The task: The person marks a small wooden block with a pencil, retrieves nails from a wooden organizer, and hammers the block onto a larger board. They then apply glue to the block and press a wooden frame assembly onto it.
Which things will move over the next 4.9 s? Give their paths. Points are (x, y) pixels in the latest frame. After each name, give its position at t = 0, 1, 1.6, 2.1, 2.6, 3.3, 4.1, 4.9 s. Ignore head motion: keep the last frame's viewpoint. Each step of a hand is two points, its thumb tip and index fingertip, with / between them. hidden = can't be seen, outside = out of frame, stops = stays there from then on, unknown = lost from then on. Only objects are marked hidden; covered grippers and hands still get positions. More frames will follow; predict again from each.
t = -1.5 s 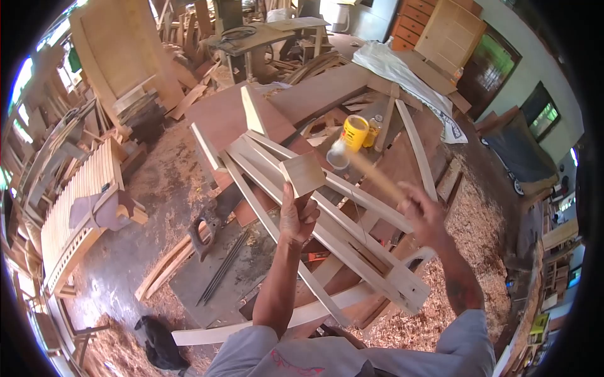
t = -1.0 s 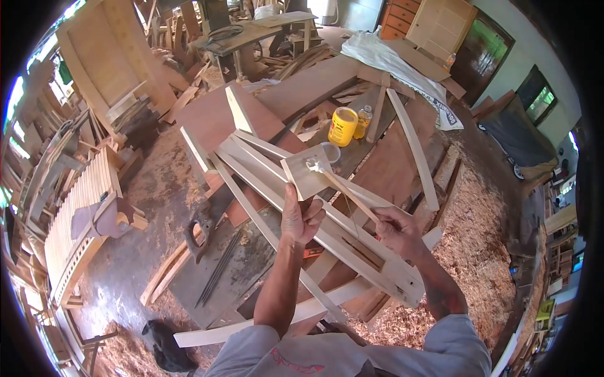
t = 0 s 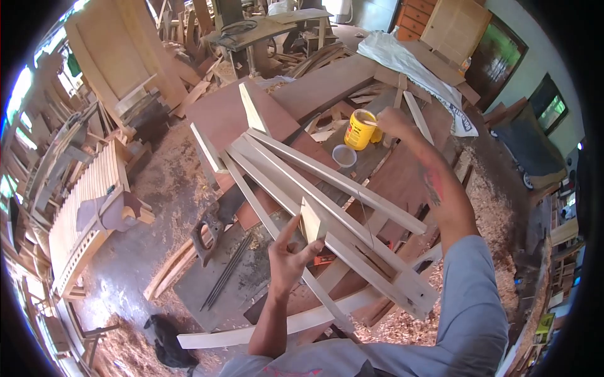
small wooden block: (312, 222) outside hidden outside outside stops
left hand: (321, 238)/(297, 214) outside unknown
right hand: (378, 119)/(381, 117) outside outside outside outside stops

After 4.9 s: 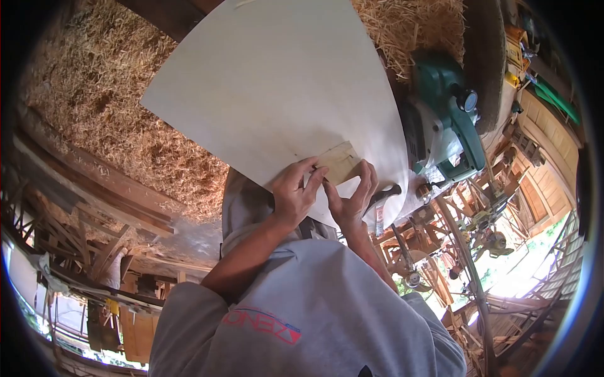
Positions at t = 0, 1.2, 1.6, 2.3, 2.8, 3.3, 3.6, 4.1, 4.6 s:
small wooden block: (338, 163) (333, 154) (342, 165) (340, 151) stops
claw hammer with orange and black handle: (379, 209) (379, 209) (379, 209) (389, 225) (414, 221) (387, 211) (420, 231) (378, 205) (392, 196)
left hand: (324, 168)/(315, 156) (320, 151)/(312, 140) (343, 175)/(325, 151) (342, 166)/(326, 139) (338, 167)/(328, 143) (337, 167)/(329, 143) (338, 164)/(329, 139) stops
right hand: (327, 179)/(365, 160) (326, 171)/(361, 147) (352, 194)/(395, 174) (389, 224)/(384, 214) (406, 225)/(399, 204) (391, 206)/(387, 191) (411, 234)/(404, 215) (384, 199)/(380, 190) (389, 198)/(382, 182)

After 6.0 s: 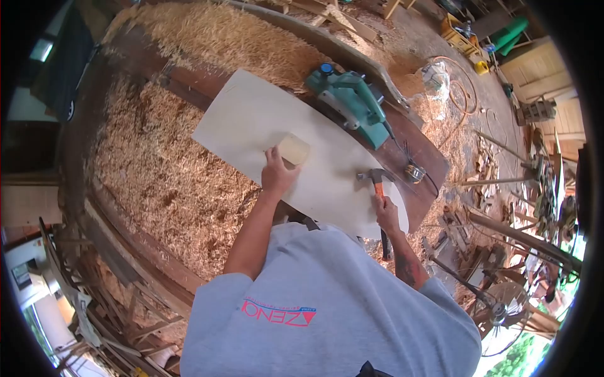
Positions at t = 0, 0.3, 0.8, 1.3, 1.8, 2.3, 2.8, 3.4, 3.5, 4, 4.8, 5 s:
claw hammer with orange and black handle: (380, 200) (379, 199) (378, 204) (378, 204) (378, 204) (378, 204) (380, 193) (340, 177) (317, 167) (276, 152) (252, 144) (280, 155)
left hand: (299, 164)/(278, 143) (298, 162)/(279, 144) (288, 175)/(268, 159) (247, 175)/(262, 185) (259, 194)/(261, 204) (270, 198)/(275, 196) (279, 149)/(282, 148) (281, 146)/(282, 143) (282, 147)/(282, 144) (285, 149)/(285, 146) (300, 164)/(274, 149) (300, 164)/(275, 149)
right hand: (376, 193)/(378, 203) (375, 194)/(379, 201) (336, 200)/(342, 193) (254, 198)/(256, 196) (260, 189)/(264, 192) (272, 189)/(278, 194) (374, 196)/(386, 198) (340, 181)/(345, 164) (323, 173)/(322, 150) (288, 157)/(274, 138) (272, 149)/(257, 128) (293, 157)/(278, 141)

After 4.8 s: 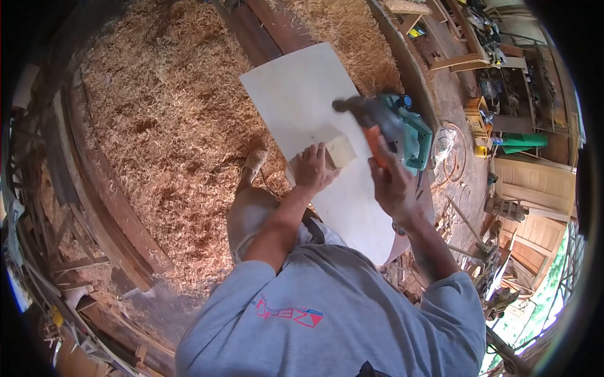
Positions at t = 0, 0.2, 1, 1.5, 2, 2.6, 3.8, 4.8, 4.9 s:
claw hammer with orange and black handle: (380, 151) (361, 162) (405, 159) (390, 165) (364, 213) (355, 216) (368, 201) (390, 137) (370, 151)
right hand: (377, 160)/(380, 135) (361, 167)/(357, 145) (397, 172)/(403, 148) (386, 177)/(391, 154) (367, 193)/(364, 198) (359, 198)/(355, 203) (370, 187)/(363, 191) (377, 150)/(380, 127) (366, 164)/(368, 148)

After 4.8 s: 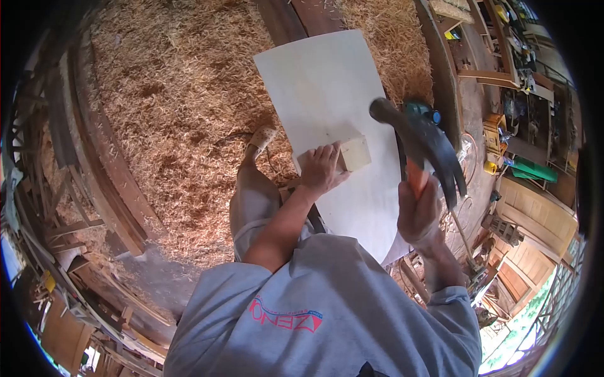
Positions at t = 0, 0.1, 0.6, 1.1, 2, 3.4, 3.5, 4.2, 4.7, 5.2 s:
claw hammer with orange and black handle: (416, 175) (389, 173) (426, 168) (388, 166) (393, 215) (339, 233) (345, 227) (366, 192) (360, 206) (352, 181)
left hand: (347, 171)/(338, 139) (347, 172)/(338, 140) (347, 171)/(338, 139) (346, 170)/(338, 139) (347, 169)/(337, 137) (336, 149)/(377, 130) (337, 150)/(377, 130) (336, 146)/(373, 126) (333, 142)/(368, 127) (335, 141)/(369, 125)
right hand: (397, 181)/(407, 158) (380, 183)/(386, 166) (414, 183)/(418, 173) (385, 181)/(391, 168) (399, 201)/(389, 208) (343, 223)/(337, 227) (345, 221)/(345, 222) (358, 200)/(363, 192) (357, 202)/(364, 190) (354, 190)/(354, 189)

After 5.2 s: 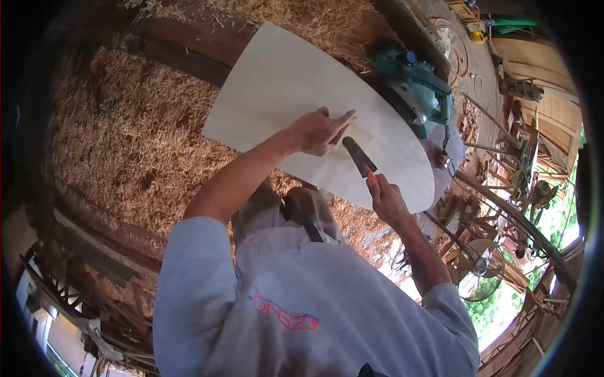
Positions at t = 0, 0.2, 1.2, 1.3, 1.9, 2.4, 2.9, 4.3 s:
claw hammer with orange and black handle: (367, 170) (385, 185) (385, 201) (383, 204) (367, 190) (394, 192) (394, 192) (388, 198)
left hand: (330, 145)/(351, 109) (331, 147)/(352, 113) (332, 148)/(349, 108) (334, 150)/(351, 108) (336, 149)/(354, 111) (357, 176)/(347, 157) (369, 196)/(364, 207) (368, 137)/(372, 137)
right hand: (373, 185)/(372, 181) (378, 198)/(374, 186) (389, 196)/(383, 202) (388, 197)/(383, 203) (371, 187)/(363, 192) (370, 203)/(377, 195) (363, 212)/(364, 212) (388, 197)/(372, 193)

